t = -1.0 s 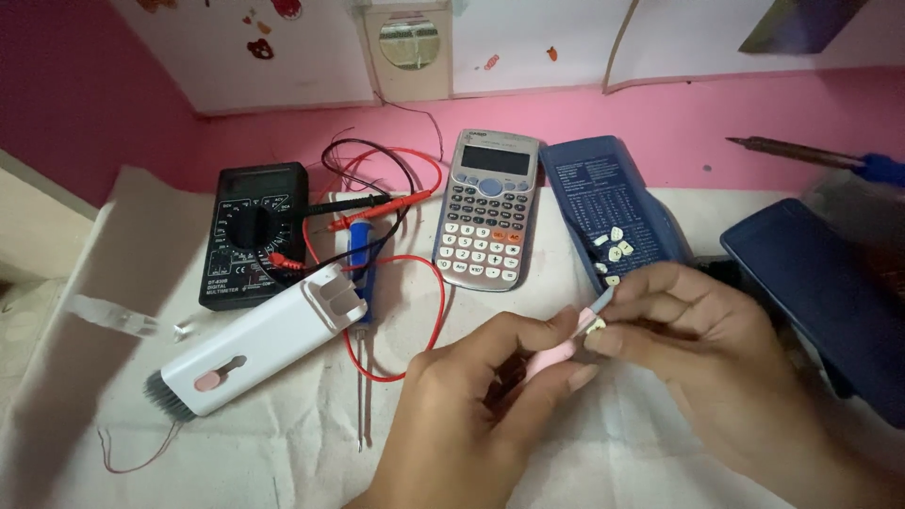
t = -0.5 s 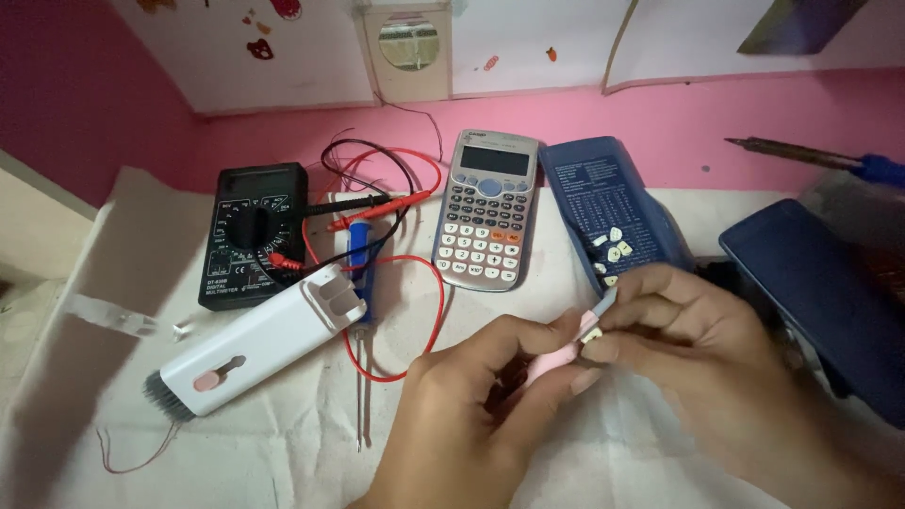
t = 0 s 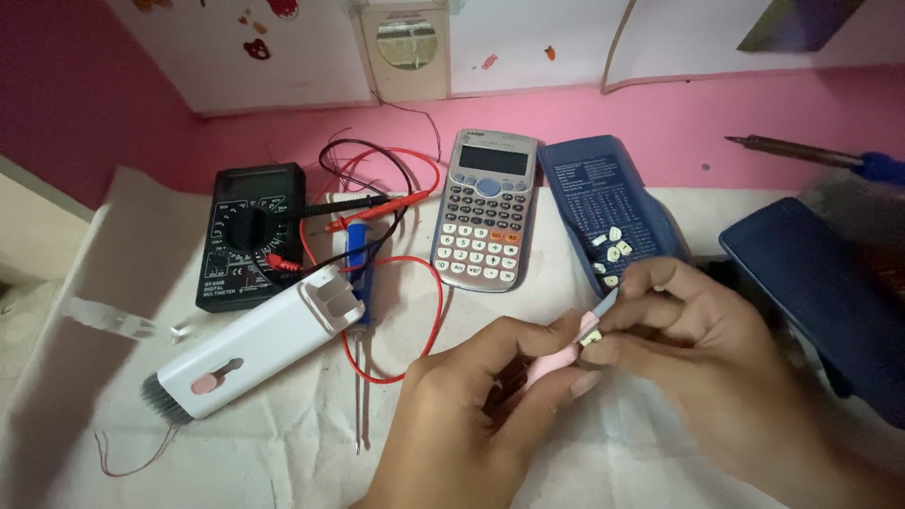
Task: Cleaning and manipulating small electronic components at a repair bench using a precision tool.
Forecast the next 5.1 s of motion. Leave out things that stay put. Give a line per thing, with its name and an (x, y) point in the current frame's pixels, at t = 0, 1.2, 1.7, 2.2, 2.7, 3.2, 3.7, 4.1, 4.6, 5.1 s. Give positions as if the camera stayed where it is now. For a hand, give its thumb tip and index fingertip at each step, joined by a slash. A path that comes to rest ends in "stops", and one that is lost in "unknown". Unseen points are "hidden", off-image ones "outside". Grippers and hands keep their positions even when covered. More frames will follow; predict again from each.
small white calculator key: (591, 338) (602, 326) (602, 329) (604, 327) (605, 326) (603, 329) (602, 332) (593, 344) (595, 341) (602, 330)

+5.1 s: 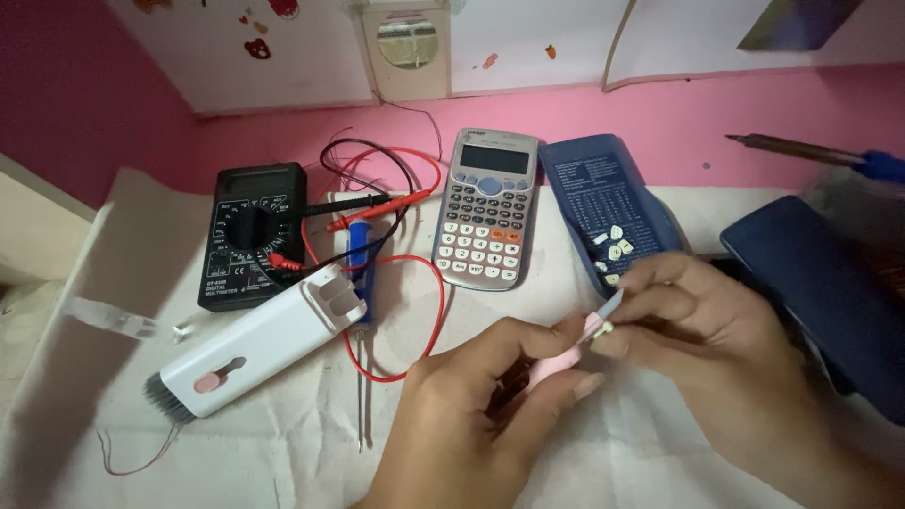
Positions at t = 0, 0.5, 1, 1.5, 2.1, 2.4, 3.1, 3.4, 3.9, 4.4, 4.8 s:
pink cleaning tool with grey tip: (568, 356) (568, 357) (567, 357) (562, 349) (569, 353) (569, 354) (580, 368) (584, 374) (583, 369) (589, 379) (578, 374)
small white calculator key: (602, 328) (599, 335) (598, 336) (616, 312) (603, 335) (607, 328) (622, 336) (623, 347) (608, 352) (623, 344) (620, 342)
left hand: (588, 383)/(582, 355) (591, 383)/(582, 353) (594, 386)/(586, 354) (588, 377)/(575, 342) (601, 384)/(579, 365) (596, 384)/(582, 363) (601, 396)/(596, 367) (606, 399)/(593, 370) (605, 393)/(593, 369) (612, 405)/(602, 376) (599, 387)/(595, 384)
right hand: (606, 337)/(619, 293) (603, 340)/(623, 300) (601, 347)/(622, 304) (617, 332)/(615, 301) (598, 355)/(586, 326) (600, 348)/(585, 310) (606, 364)/(637, 346) (597, 375)/(608, 343) (599, 367)/(590, 336) (624, 346)/(614, 332) (621, 351)/(616, 334)

